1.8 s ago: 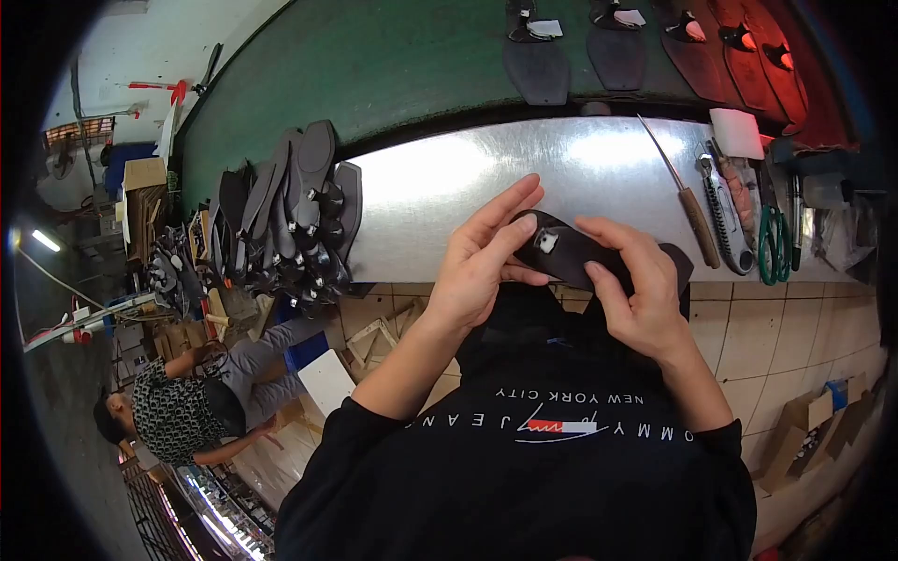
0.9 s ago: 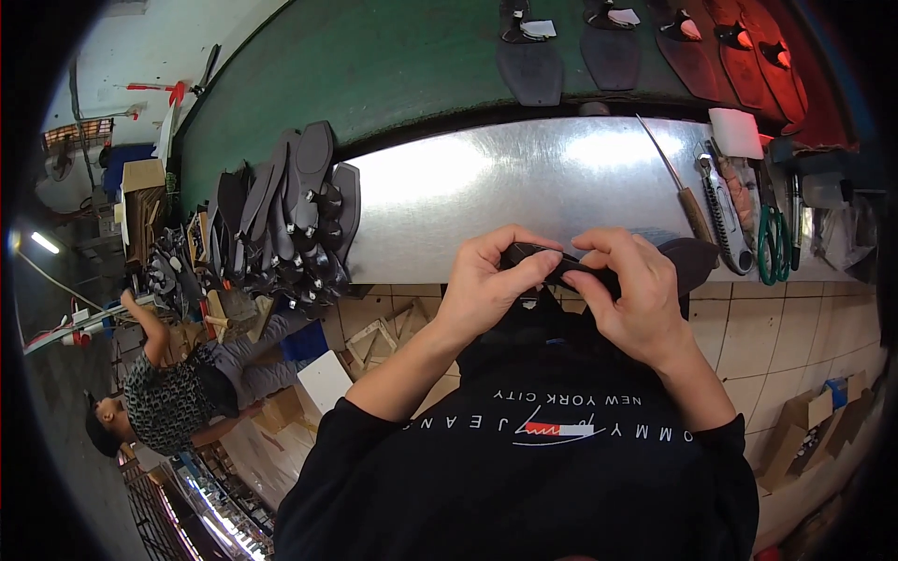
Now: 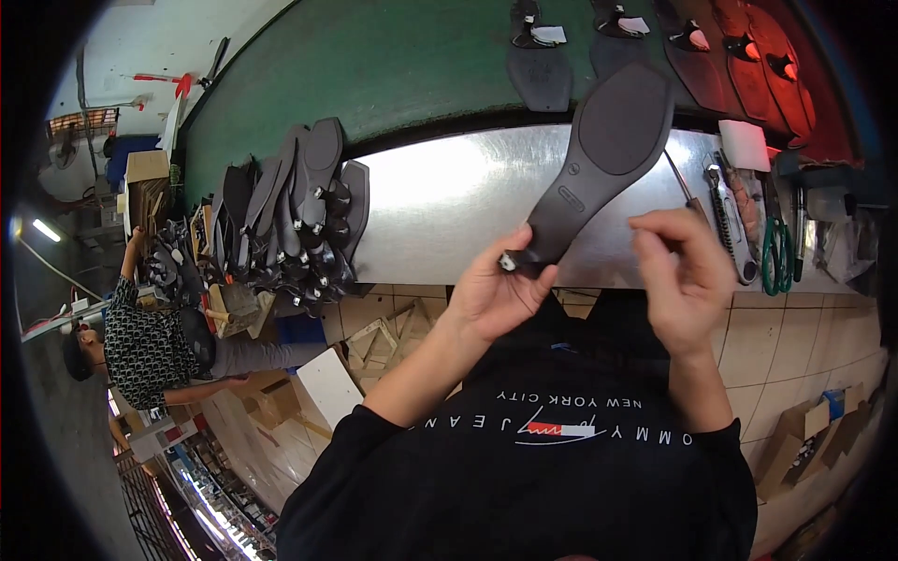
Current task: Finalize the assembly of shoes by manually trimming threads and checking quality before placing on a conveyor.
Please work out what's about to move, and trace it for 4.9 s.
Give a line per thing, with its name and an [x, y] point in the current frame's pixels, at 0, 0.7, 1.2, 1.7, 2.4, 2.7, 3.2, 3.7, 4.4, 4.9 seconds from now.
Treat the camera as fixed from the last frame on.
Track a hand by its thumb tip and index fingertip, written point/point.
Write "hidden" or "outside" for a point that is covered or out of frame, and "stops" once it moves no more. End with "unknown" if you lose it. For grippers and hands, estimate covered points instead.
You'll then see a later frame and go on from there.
black heeled shoe sole: [589, 171] [595, 213] [618, 229] [612, 213] [584, 198] [589, 195] [550, 178] [551, 184] [588, 192] [620, 226]
wooden-handled awl: [689, 196] [689, 196] [689, 196] [689, 196] [689, 196] [689, 196] [685, 183] [677, 216] [588, 265] [556, 289]
left hand: [520, 231]/[534, 226] [560, 259]/[585, 233] [569, 268]/[594, 271] [569, 265]/[593, 285] [566, 242]/[576, 245] [567, 244]/[584, 249] [504, 220]/[532, 219] [501, 211]/[519, 217] [521, 216]/[549, 235] [473, 206]/[531, 236]
right hand: [642, 238]/[641, 222] [602, 269]/[594, 266] [593, 296]/[588, 293] [587, 303]/[583, 298] [585, 272]/[591, 274] [585, 268]/[594, 271] [675, 194]/[683, 171] [676, 222]/[667, 184] [586, 274]/[572, 238] [561, 290]/[554, 239]

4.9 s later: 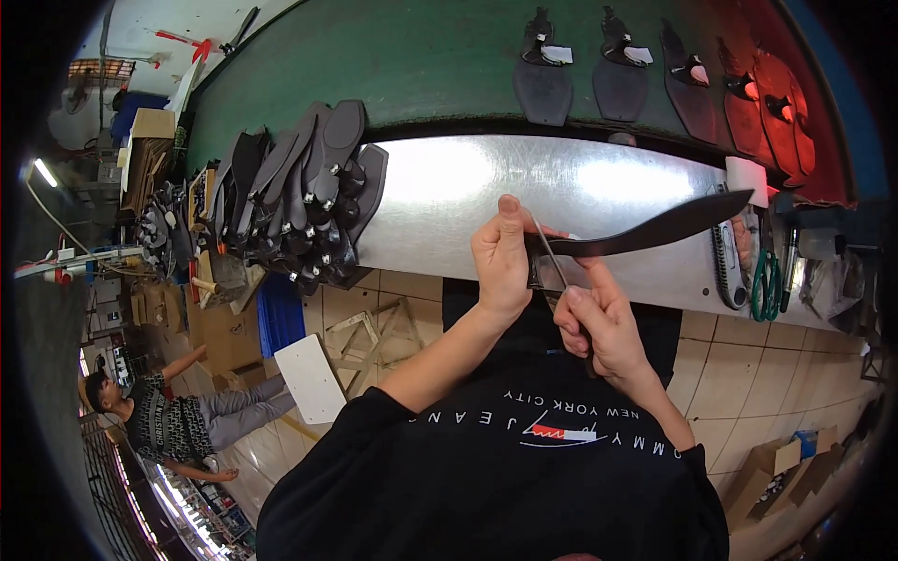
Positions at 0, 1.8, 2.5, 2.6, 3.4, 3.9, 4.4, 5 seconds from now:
black heeled shoe sole: [631, 238] [503, 160] [306, 136] [245, 154] hidden hidden hidden hidden
black heeled shoe sole: [542, 79] [542, 79] [542, 79] [542, 79] [526, 88] [534, 66] [614, 187] [609, 218]
wooden-handled awl: [568, 289] [554, 290] [629, 262] [640, 253] [682, 219] [700, 215] [699, 223] [699, 223]
left hand: [499, 201]/[546, 239] [468, 176]/[529, 228] [311, 162]/[315, 159] [252, 176]/[257, 167] [528, 55]/[509, 42] [541, 68]/[532, 52] [591, 233]/[594, 204] [574, 241]/[576, 204]
right hand: [568, 294]/[565, 245] [554, 297]/[559, 295] [625, 266]/[613, 272] [641, 257]/[628, 263] [686, 229]/[691, 199] [697, 233]/[702, 202] [633, 216]/[633, 207] [669, 237]/[657, 228]

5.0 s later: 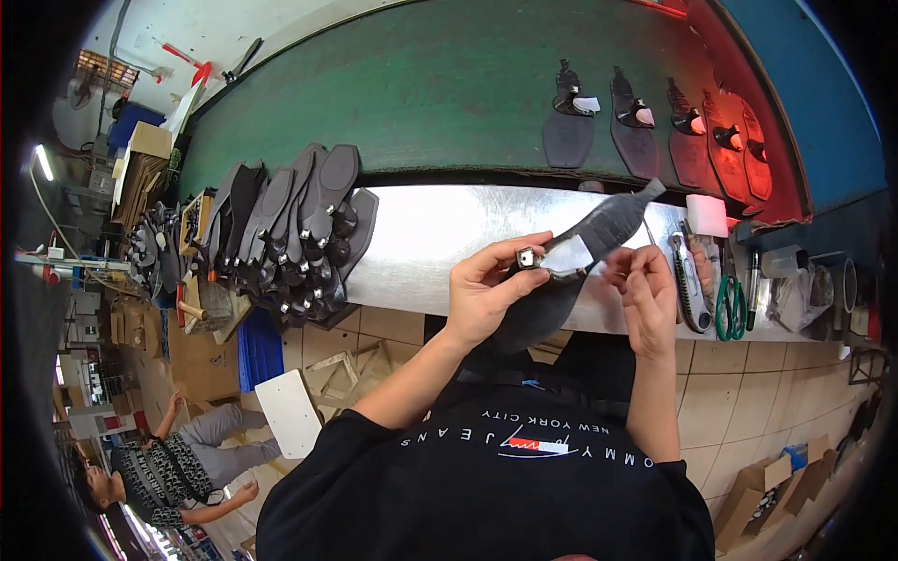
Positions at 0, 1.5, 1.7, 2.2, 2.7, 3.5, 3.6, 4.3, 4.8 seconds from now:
black heeled shoe sole: [575, 259] [542, 318] [542, 320] [542, 329] [542, 333] [557, 339] [553, 337] stops
left hand: [541, 280]/[542, 247] [498, 315]/[504, 284] unknown

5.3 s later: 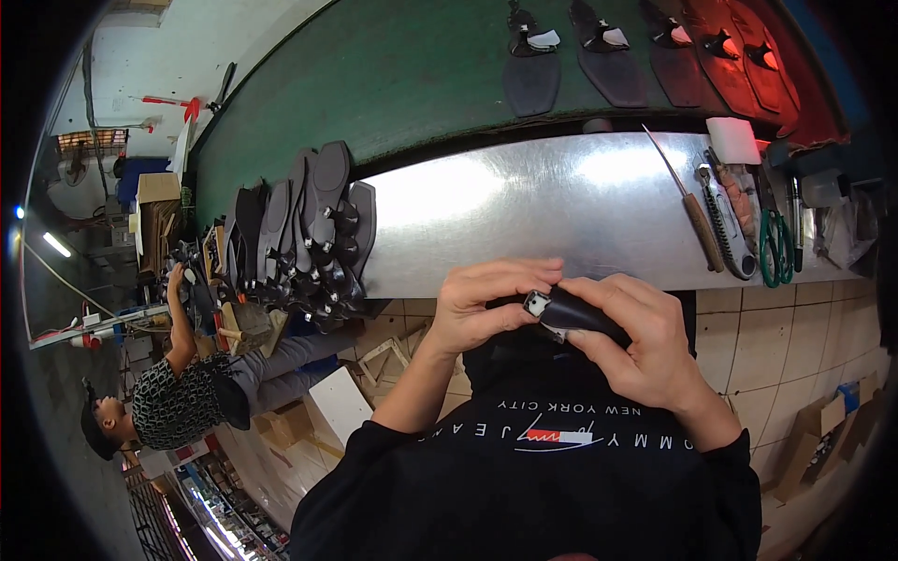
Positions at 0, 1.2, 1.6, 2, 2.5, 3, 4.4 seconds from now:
black heeled shoe sole: [578, 316] [568, 300] [569, 293] [568, 281] [578, 292] [580, 306] [567, 237]
left hand: [535, 316]/[545, 285] [517, 262]/[549, 256] [517, 252]/[547, 245] [502, 241]/[547, 235] [501, 254]/[543, 234] [543, 305]/[558, 284] [488, 249]/[514, 242]
right hand: [582, 332]/[579, 286] [570, 331]/[561, 309] [561, 320]/[568, 303] [560, 303]/[565, 286] [581, 308]/[590, 301] [578, 311]/[590, 312] [687, 194]/[680, 161]

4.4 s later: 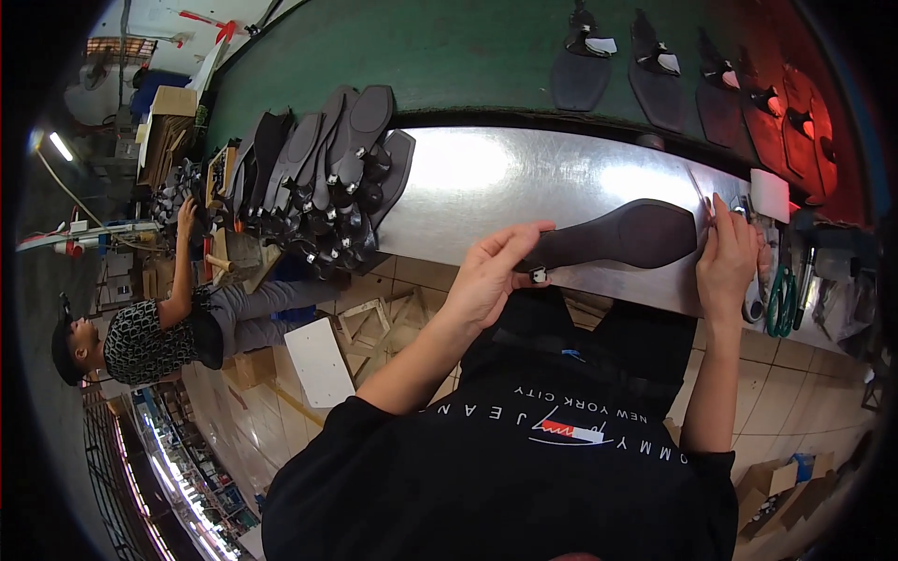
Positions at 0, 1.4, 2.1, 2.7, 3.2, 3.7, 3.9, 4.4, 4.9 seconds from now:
black heeled shoe sole: [606, 238] [631, 246] [556, 149] [565, 159] [581, 185] [524, 175] [511, 183] [510, 179] [579, 216]
wooden-handled awl: [711, 217] [571, 307] [597, 284] [549, 340] [620, 273] [610, 284] [612, 287] [662, 267] [646, 298]
left hand: [528, 230]/[552, 230] [496, 208]/[558, 245] [505, 204]/[557, 233] [524, 182]/[560, 238] [564, 202]/[600, 201] [595, 278]/[585, 200] [590, 288]/[587, 233] [582, 290]/[579, 220] [576, 273]/[599, 233]
right hand: [718, 230]/[720, 199] [571, 308]/[566, 266] [594, 291]/[605, 293] [559, 329]/[571, 332] [620, 275]/[603, 237] [612, 283]/[618, 230] [610, 284]/[610, 234] [653, 266]/[625, 240] [607, 284]/[605, 263]

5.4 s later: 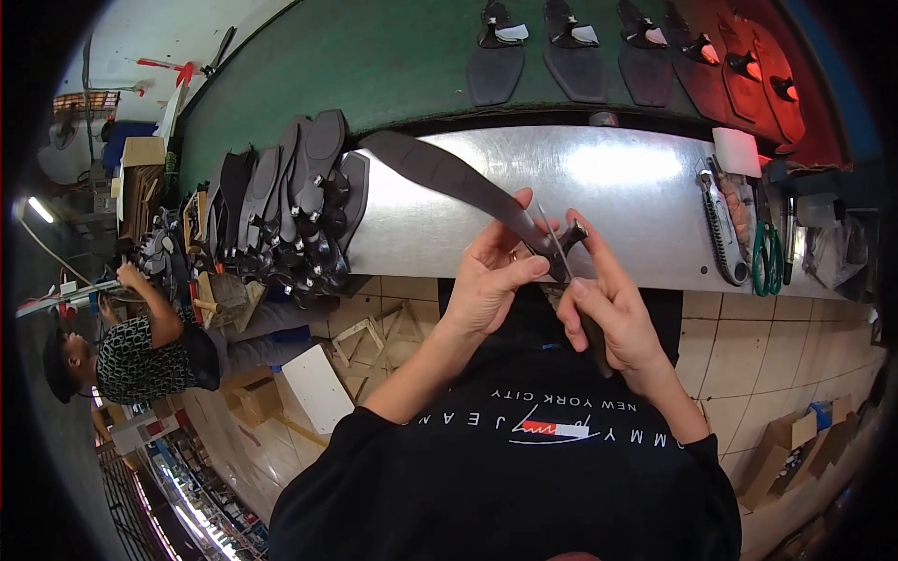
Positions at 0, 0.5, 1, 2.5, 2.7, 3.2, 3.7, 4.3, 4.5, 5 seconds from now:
black shoe sole: [494, 60] [494, 60] [494, 60] [494, 60] [476, 52] [466, 21] [585, 279] [598, 302] [623, 304] [611, 367]
black shoe heel with white patch: [500, 32] [500, 32] [500, 32] [500, 32] [452, 21] [422, 45] [546, 267] [457, 311] [464, 339] [432, 401]
wooden-handled awl: [572, 282] [574, 277] [568, 282] [687, 191] [683, 194] [683, 193] hidden hidden hidden [640, 275]
left hand: [543, 267]/[527, 198] [548, 285]/[529, 207] [546, 286]/[528, 207] [479, 40]/[450, 21] [501, 37]/[483, 34] [504, 38]/[489, 27] [605, 238]/[605, 215] [545, 218]/[556, 196] [551, 230]/[563, 206] [501, 312]/[510, 274]
right hand: [576, 280]/[571, 224] [574, 277]/[551, 247] [570, 282]/[546, 251] [692, 198]/[689, 169] [693, 201]/[691, 170] [687, 191]/[687, 163] [676, 196]/[624, 142] [631, 199]/[644, 171] [652, 212]/[662, 186] [618, 361]/[644, 310]

